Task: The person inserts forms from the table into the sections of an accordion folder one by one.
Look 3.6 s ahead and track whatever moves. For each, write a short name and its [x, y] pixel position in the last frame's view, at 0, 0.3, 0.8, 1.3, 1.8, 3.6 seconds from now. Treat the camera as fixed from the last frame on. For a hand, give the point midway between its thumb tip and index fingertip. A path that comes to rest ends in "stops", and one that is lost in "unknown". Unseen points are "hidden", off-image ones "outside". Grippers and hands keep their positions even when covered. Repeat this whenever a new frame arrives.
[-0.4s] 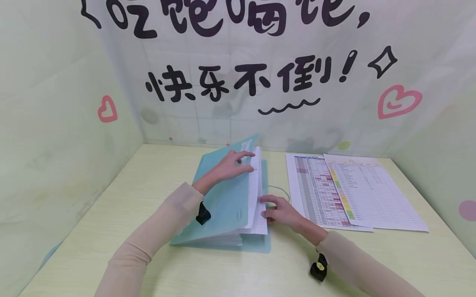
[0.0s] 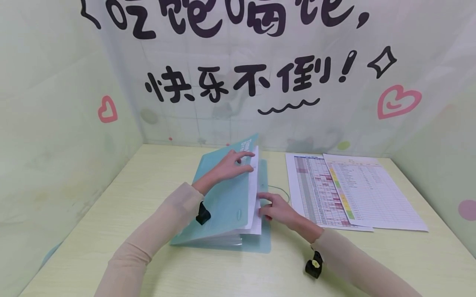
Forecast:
right hand: [249, 202] [247, 202] [247, 201] [271, 190] [302, 183] [388, 190]

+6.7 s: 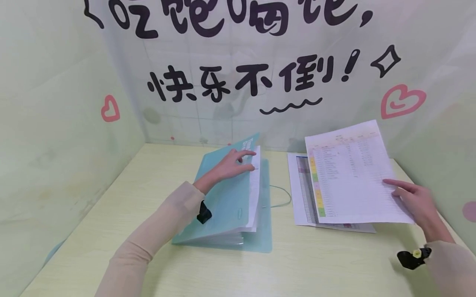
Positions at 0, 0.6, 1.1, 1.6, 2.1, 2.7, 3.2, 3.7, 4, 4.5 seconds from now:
form with yellow, orange and green margin: [354, 175] [329, 175] [318, 178] [311, 183] [306, 187] [297, 190] [297, 186] [292, 190] [293, 193] [291, 200]
right hand: [381, 184] [354, 188] [341, 194] [336, 200] [329, 205] [320, 206] [319, 205] [315, 206] [319, 208] [312, 215]

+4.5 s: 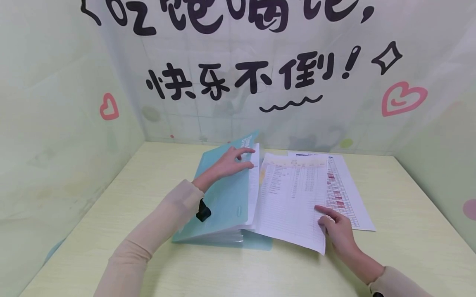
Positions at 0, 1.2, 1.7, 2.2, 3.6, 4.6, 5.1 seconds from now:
form with yellow, orange and green margin: [291, 198] [278, 194] [279, 190] [279, 188] [271, 189] [265, 191] [262, 194]
right hand: [312, 213] [291, 212] [296, 206] [297, 205] [280, 201] [268, 195] [264, 194]

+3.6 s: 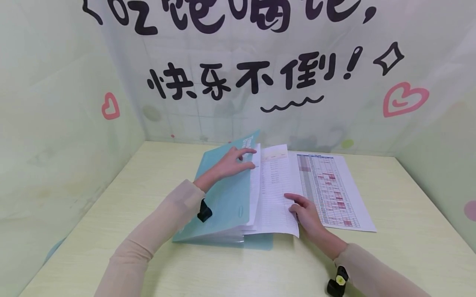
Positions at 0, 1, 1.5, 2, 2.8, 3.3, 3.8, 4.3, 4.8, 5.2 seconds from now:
form with yellow, orange and green margin: [271, 190] [266, 192] [263, 194] [260, 197] [257, 201] [255, 203] [255, 203] [255, 203] [255, 203] hidden
right hand: [281, 202] [269, 195] [265, 195] [258, 196] [253, 201] [249, 202] [253, 203] [268, 198] [309, 182] [340, 180]

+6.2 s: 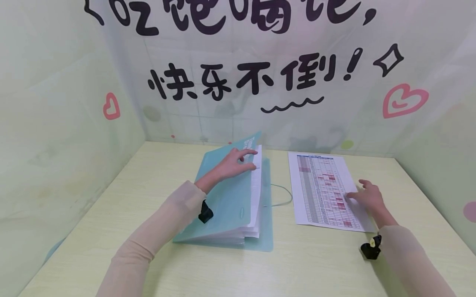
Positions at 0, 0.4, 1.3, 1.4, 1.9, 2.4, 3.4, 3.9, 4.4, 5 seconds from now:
form with blue header and red cells: [326, 190] [326, 189] [327, 190] [328, 190] [340, 175] [333, 176] [322, 189] [319, 192] stops
right hand: [347, 188] [346, 189] [343, 195] [346, 194] [362, 181] [350, 184] [340, 198] [338, 202] [335, 203] [333, 205]

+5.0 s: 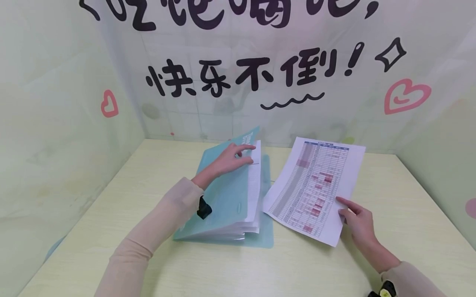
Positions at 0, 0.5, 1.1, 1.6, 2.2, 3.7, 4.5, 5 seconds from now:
form with blue header and red cells: [316, 189] [311, 189] [299, 190] [288, 192] [280, 193] [270, 193] [268, 196] [266, 197]
right hand: [333, 203] [325, 204] [311, 203] [300, 202] [293, 201] [274, 196] [268, 195] [268, 207]

